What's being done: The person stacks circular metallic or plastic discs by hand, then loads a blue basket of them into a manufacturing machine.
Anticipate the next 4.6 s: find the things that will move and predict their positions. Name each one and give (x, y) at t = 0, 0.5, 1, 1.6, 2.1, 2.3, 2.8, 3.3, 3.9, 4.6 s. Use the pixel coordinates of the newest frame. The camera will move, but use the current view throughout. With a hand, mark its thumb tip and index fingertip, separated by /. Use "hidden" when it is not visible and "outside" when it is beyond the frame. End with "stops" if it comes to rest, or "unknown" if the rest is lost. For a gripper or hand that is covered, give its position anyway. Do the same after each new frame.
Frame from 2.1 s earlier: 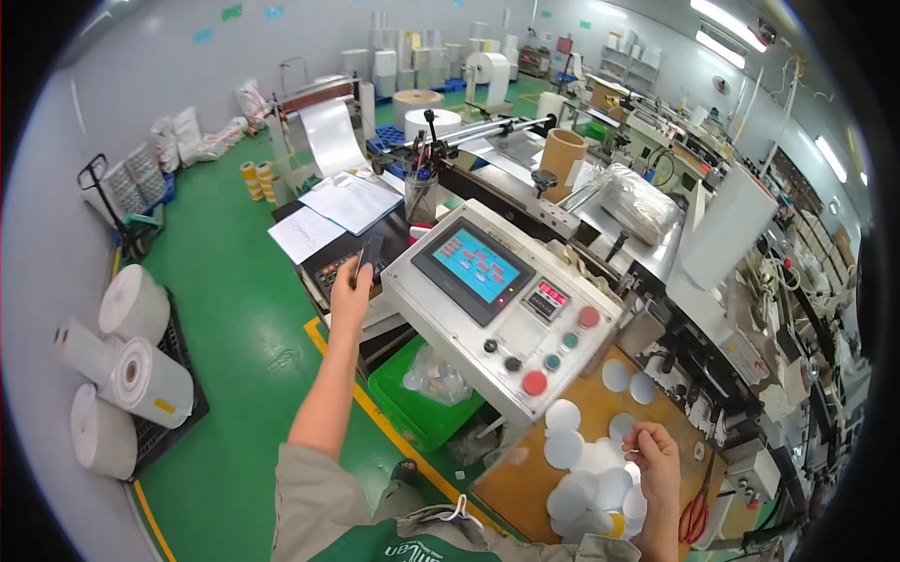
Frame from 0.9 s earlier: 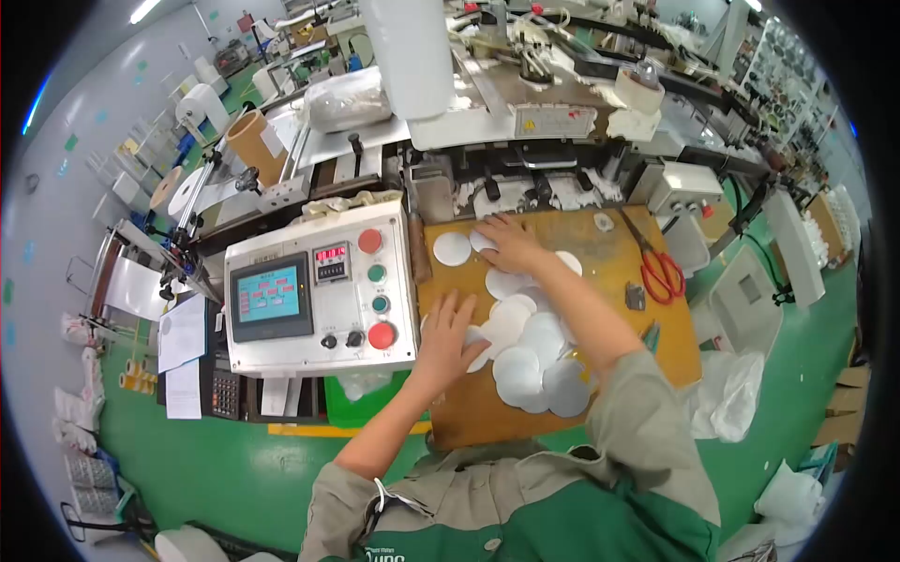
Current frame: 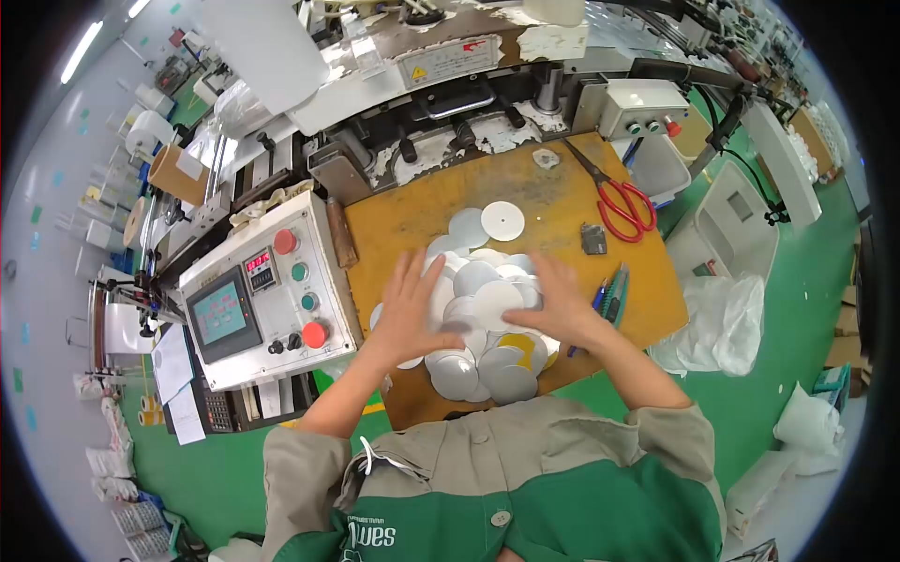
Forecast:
large bunch of silver discs: (478, 288) (473, 302) (475, 298) (470, 246) (468, 231) (491, 227) (522, 234) (506, 277) (379, 430) hidden
clear plastic bag: (337, 369) (337, 369) (337, 369) (337, 369) (337, 369) (337, 369) (337, 369) (337, 369) (342, 365) (304, 370)
left hand: (466, 338)/(444, 261) (473, 352)/(429, 276) (472, 341)/(429, 266) (474, 308)/(409, 223) (454, 278)/(418, 217) (480, 278)/(435, 214) (402, 277)/(402, 252) (326, 420)/(332, 417) (348, 377)/(335, 367) (306, 387)/(299, 378)
right hand: (512, 320)/(533, 251) (492, 314)/(502, 289) (486, 327)/(486, 294) (490, 274)/(485, 229) (474, 277)/(474, 232) (471, 280)/(481, 240) (509, 265)/(505, 241) (477, 332)/(479, 293) (316, 451)/(329, 432) (319, 361)/(323, 355)

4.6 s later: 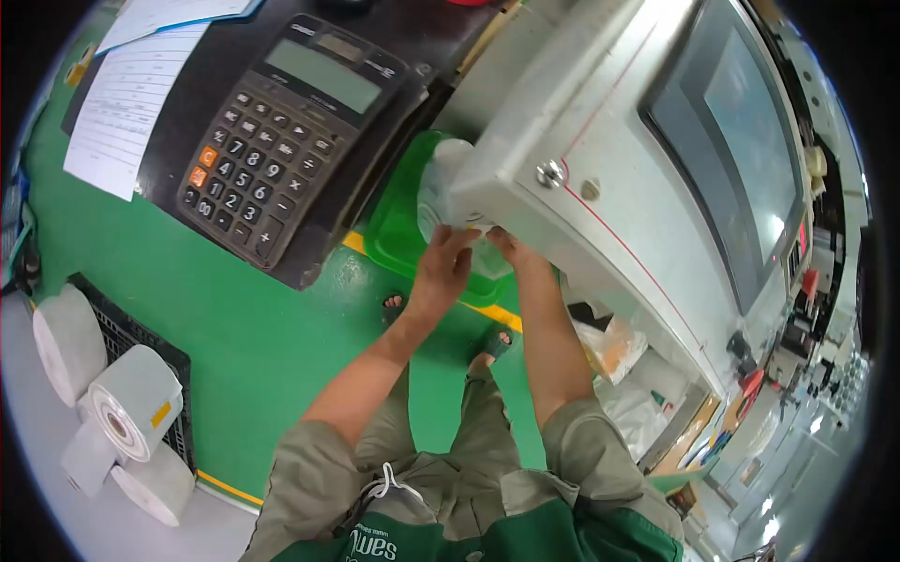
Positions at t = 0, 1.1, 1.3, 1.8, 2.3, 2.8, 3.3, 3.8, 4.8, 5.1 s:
bunch of silver discs with yellow tape: hidden (714, 425) (714, 412) (713, 413) (705, 435) (689, 434) (663, 469) (610, 514) hidden hidden
clear plastic bag: (453, 204) (549, 295) (549, 295) (549, 295) (549, 295) (549, 295) (549, 295) (549, 295) (536, 283) (532, 279)
left hand: (465, 252)/(480, 234) (687, 477)/(736, 440) unknown
right hand: (483, 212)/(488, 206) (711, 450)/(733, 439) (751, 415)/(764, 402) (738, 405)/(739, 383) (722, 433)/(742, 417) (716, 442)/(731, 421) (689, 480)/(703, 463) (637, 522)/(653, 506) (526, 241)/(527, 226) (519, 296)/(517, 284)

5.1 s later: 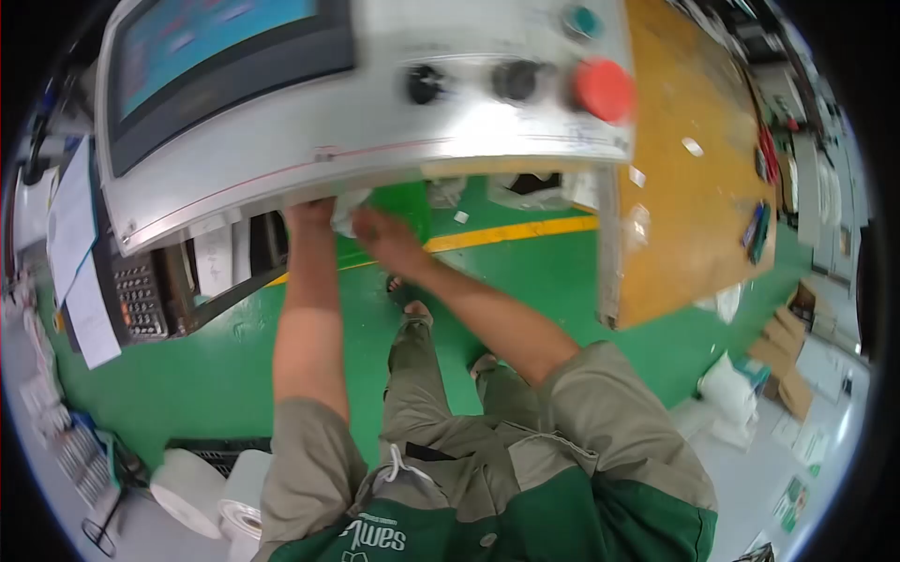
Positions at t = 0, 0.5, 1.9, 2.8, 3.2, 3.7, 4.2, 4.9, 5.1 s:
red-handled scissors: (766, 152) (766, 152) (766, 152) (704, 78) (679, 33) stops
blue pen: (751, 225) (751, 225) hidden (673, 33) outside (624, 15) stops
teal utility knife: (761, 232) (761, 232) (717, 126) (668, 4) outside stops
small grey metal piece: (761, 166) (761, 166) (708, 55) hidden hidden hidden hidden hidden hidden
clear tape scrap: (637, 225) (637, 225) (637, 225) (637, 225) (637, 225) (637, 225) (637, 225) (632, 245) (635, 257)
left hand: (288, 165)/(303, 154) (423, 294)/(414, 290) (744, 151)/(755, 108) (707, 56)/(711, 43) (677, 17)/outside (727, 139)/(729, 106) (699, 244)/(700, 217) (642, 265)/(635, 265) (647, 287)/(643, 284)
right hand: (360, 229)/(359, 220) (581, 388)/(578, 384) (745, 96)/(740, 68) (724, 111)/(730, 87) (701, 67)/(699, 46) (770, 217)/(768, 209) (754, 221)/(757, 203) (678, 239)/(672, 228) (677, 255)/(675, 244)

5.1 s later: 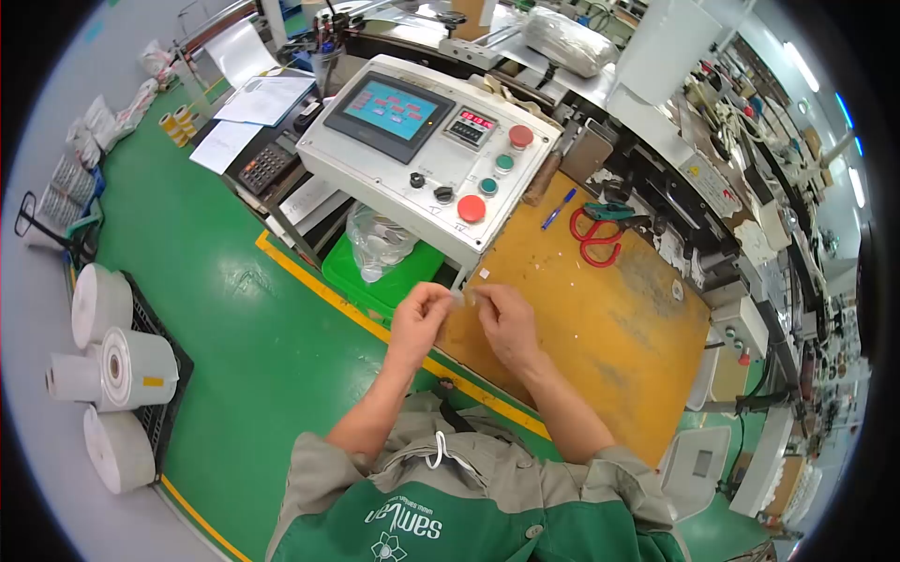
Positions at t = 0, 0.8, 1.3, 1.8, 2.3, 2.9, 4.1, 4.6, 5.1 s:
left hand: (451, 301)/(450, 299) (378, 221)/(377, 217) (459, 280)/(460, 277) (405, 258)/(407, 257) (464, 215)/(468, 204) (433, 301)/(439, 294) (510, 336)/(512, 331) (502, 452)/(503, 442) (454, 419)/(458, 406)
right hand: (483, 305)/(479, 292) (487, 301)/(486, 289) (495, 299)/(497, 288) (494, 303)/(494, 294) (494, 303)/(495, 292) (495, 303)/(497, 288) (513, 342)/(526, 322) (592, 476)/(589, 467) (554, 442)/(592, 422)

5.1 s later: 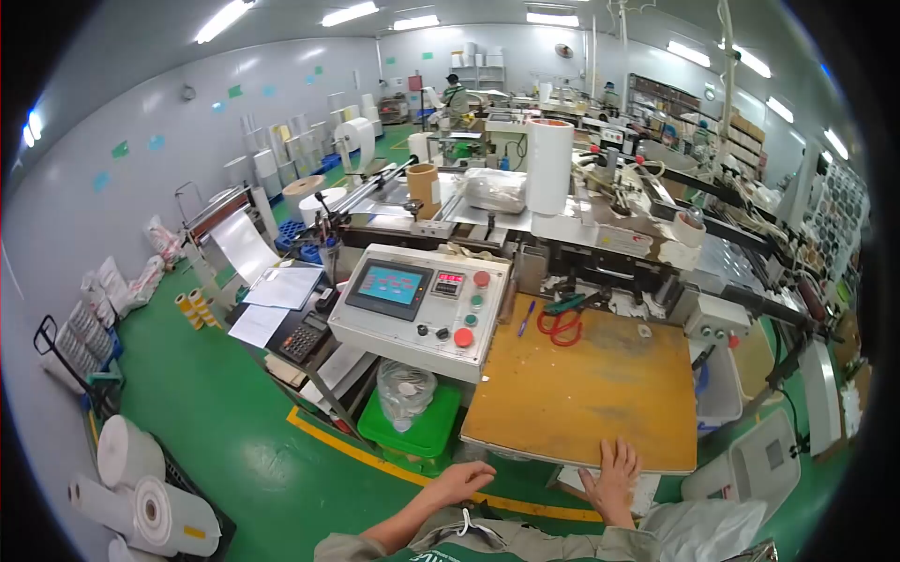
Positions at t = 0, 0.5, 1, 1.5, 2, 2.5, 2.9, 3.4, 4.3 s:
left hand: (493, 478)/(494, 471) (567, 422)/(566, 411) (574, 422)/(567, 399) (578, 418)/(574, 401) (697, 376)/(698, 366) (731, 290)/(731, 276) (708, 284)/(699, 273) (695, 276)/(684, 267) (703, 280)/(699, 268)
right hand: (584, 475)/(605, 445) (589, 477)/(607, 445) (610, 539)/(610, 527) (655, 520)/(651, 515) (695, 490)/(692, 489) (705, 453)/(700, 448) (701, 470)/(697, 468) (687, 482)/(685, 481) (711, 400)/(707, 402)

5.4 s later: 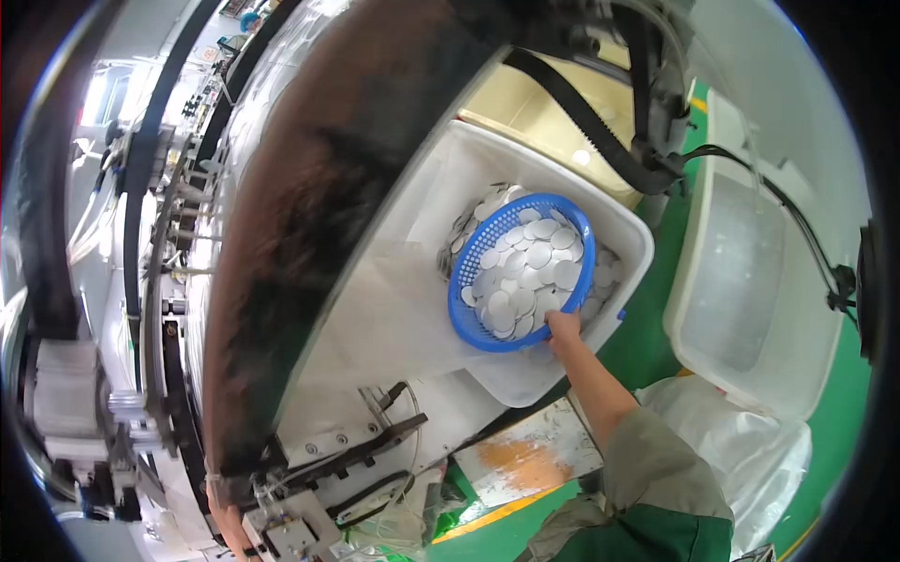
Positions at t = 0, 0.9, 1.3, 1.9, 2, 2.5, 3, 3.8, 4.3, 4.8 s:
blue plastic basket: (522, 271) outside hidden outside outside outside outside outside outside outside
white plastic sack: (738, 457) (738, 457) (739, 433) (734, 412) (732, 420) (711, 428) (703, 443) (705, 438) (707, 448) (712, 438)
left hand: (223, 482)/(209, 464) outside (703, 546)/(713, 517) (684, 501)/(686, 488) (677, 502)/(681, 492) (645, 502)/(647, 489) (634, 505)/(638, 497) (640, 512)/(647, 499) (638, 532)/(646, 522) (647, 524)/(651, 518)
right hand: (547, 313)/(564, 306) outside unknown

